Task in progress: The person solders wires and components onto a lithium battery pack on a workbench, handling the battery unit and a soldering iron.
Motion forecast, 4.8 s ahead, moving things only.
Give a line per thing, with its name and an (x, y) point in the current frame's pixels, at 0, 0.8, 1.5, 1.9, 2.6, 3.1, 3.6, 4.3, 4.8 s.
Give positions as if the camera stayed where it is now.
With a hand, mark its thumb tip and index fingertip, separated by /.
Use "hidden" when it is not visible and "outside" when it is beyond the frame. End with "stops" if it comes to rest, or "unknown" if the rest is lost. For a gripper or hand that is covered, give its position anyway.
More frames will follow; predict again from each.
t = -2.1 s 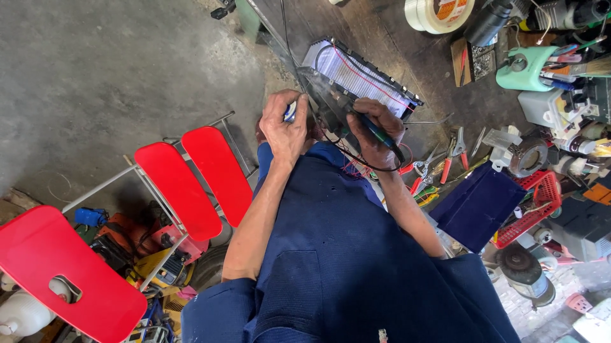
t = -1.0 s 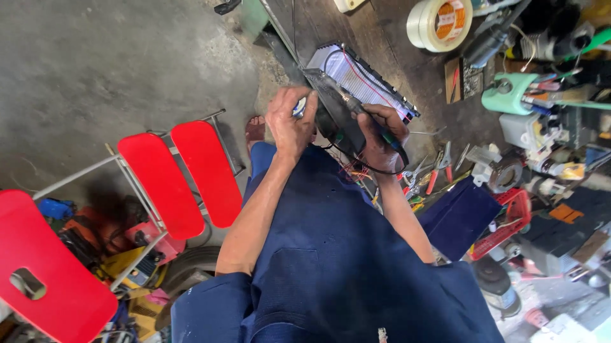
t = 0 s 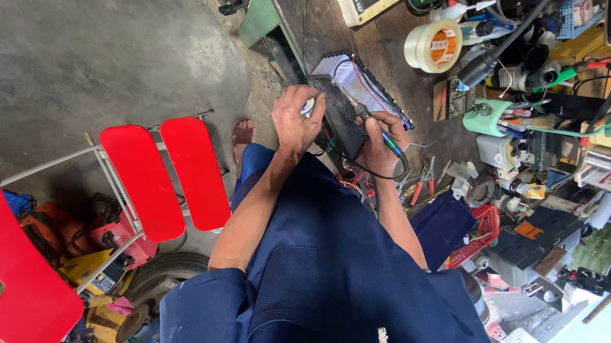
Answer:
blue and green soldering iron: (374, 125) (373, 126) (374, 125) (379, 129) (370, 147) (372, 147) (397, 142) (357, 187) (254, 164)
blue spool of solder wire: (308, 107) (312, 104) (314, 102) (312, 134) (329, 151) (318, 159) (273, 110) outside (327, 31)
left hand: (323, 94)/(319, 95) (327, 94)/(324, 93) (329, 91)/(327, 91) (309, 121)/(312, 117) (346, 147)/(348, 148) (337, 160)/(339, 152) (290, 101)/(290, 95) (350, 15)/(355, 13) (328, 53)/(329, 51)
right hand: (369, 119)/(373, 115) (367, 119)/(370, 116) (366, 119)/(369, 117) (390, 130)/(378, 124) (355, 144)/(368, 142) (361, 140)/(372, 141) (401, 143)/(402, 137) (353, 186)/(352, 183) (268, 157)/(271, 154)

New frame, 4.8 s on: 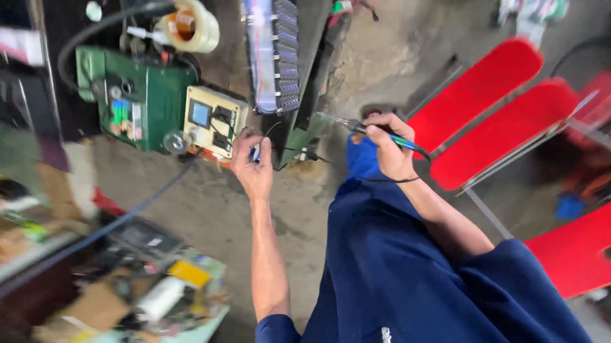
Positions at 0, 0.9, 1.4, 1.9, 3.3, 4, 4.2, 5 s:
blue and green soldering iron: (379, 135) (335, 144) (324, 145) stops
blue spool of solder wire: (255, 153) (253, 138) (253, 136) stops
left hand: (264, 139)/(262, 140) (262, 128)/(262, 129) (262, 127)/(264, 127) stops
right hand: (365, 128)/(362, 125) (324, 135)/(323, 133) (315, 140)/(317, 137) (314, 145)/(318, 142) stops

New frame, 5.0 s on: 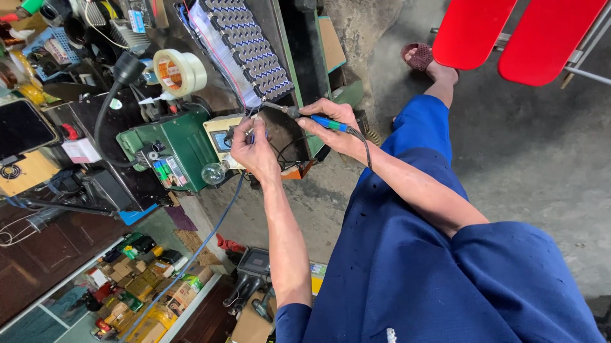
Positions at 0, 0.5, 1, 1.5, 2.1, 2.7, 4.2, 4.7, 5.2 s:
blue and green soldering iron: (311, 118) (311, 117) (312, 117) (365, 87) (339, 125) (195, 64) hidden hidden hidden
blue spool of solder wire: (250, 136) (251, 137) (249, 138) (313, 186) (349, 188) (263, 253) (233, 85) (236, 83) (229, 81)
left hand: (259, 123)/(257, 123) (258, 122)/(257, 122) (257, 122)/(256, 122) (298, 173)/(306, 176) (361, 191)/(352, 164) (262, 244)/(260, 239) (220, 69)/(215, 77) (237, 69)/(210, 77) (222, 72)/(211, 76)
right hand: (298, 119)/(298, 112) (300, 118)/(299, 109) (301, 118)/(301, 108) (342, 86)/(344, 79) (290, 149)/(284, 140) (123, 122)/(135, 110) unknown

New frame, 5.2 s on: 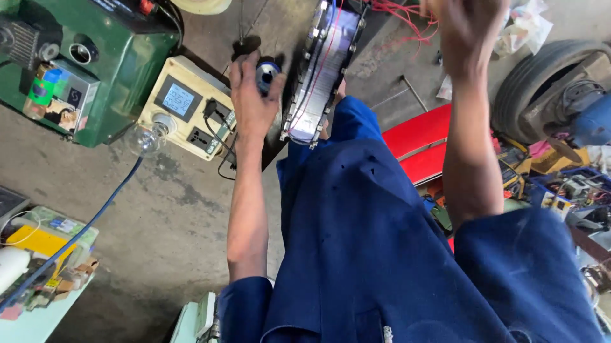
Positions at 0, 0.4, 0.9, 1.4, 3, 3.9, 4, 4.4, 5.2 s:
yellow-handled screwdriver: hidden hidden hidden hidden (443, 83) (356, 149) (356, 151) (355, 163) (346, 148)
left hand: (282, 74)/(257, 53) (285, 154)/(272, 149) (316, 153)/(298, 155) (316, 155)/(302, 157) (317, 144)/(306, 150) (314, 146)/(310, 151) (314, 146)/(310, 150) (313, 146)/(309, 150) (313, 148)/(304, 149)
right hand: (439, 2)/(439, 21) (363, 103)/(367, 97) (371, 111)/(374, 111) outside (413, 92)/(424, 83) (331, 155)/(333, 154) (331, 156)/(333, 156) (328, 164)/(334, 168) (320, 160)/(326, 159)

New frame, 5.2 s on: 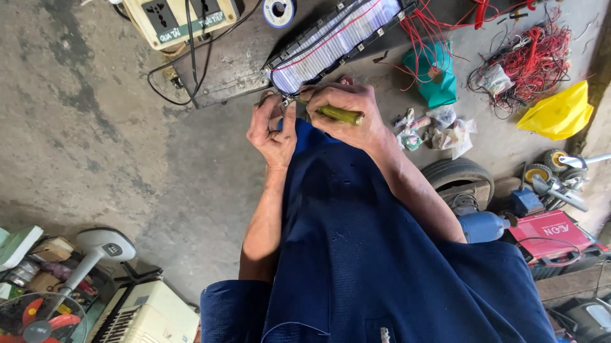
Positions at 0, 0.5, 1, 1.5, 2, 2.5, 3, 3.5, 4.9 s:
lithium battery pack with red wires: (334, 40) (334, 40) (334, 40) (334, 40) (334, 40) (334, 40) (334, 40) (334, 40) outside
yellow-handled screwdriver: (332, 112) (331, 118) (324, 105) (322, 97) (420, 125) (445, 148) outside outside outside
left hand: (288, 103)/(279, 98) (290, 103)/(280, 96) (291, 101)/(279, 98) (288, 104)/(278, 98) (281, 112)/(268, 102) (227, 129)/(224, 126) (201, 100)/(204, 102) (216, 128)/(217, 125) (436, 14)/outside
right hand: (300, 109)/(306, 112) (298, 113)/(304, 119) (294, 101)/(303, 105) (296, 108)/(302, 104) (373, 124)/(379, 119) (424, 132)/(418, 137) (510, 7)/(512, 15) outside outside

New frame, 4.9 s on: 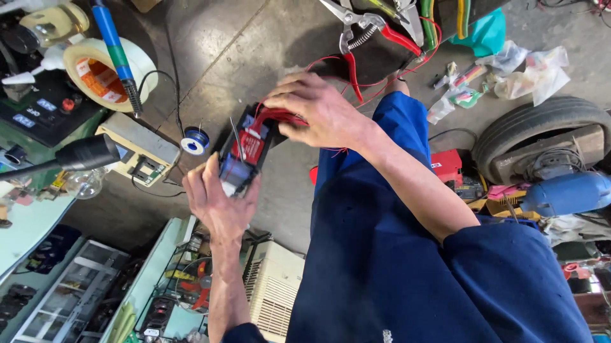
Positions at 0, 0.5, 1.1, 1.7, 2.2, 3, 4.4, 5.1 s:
lithium battery pack with red wires: (246, 148) (246, 177) (226, 205) (220, 207) (217, 208) (225, 156) (192, 192) (214, 168)
left hand: (259, 170)/(215, 157) (257, 216)/(201, 206) (234, 242)/(190, 225) (225, 254)/(187, 229) (224, 247)/(187, 229) (262, 165)/(225, 138) (244, 164)/(240, 161) (229, 171)/(226, 178)
right hand: (280, 125)/(269, 108) (283, 152)/(241, 132) (236, 182)/(238, 179) (217, 211)/(243, 218) (229, 211)/(227, 216) (342, 110)/(353, 110) (178, 191)/(153, 196) (274, 124)/(262, 114)

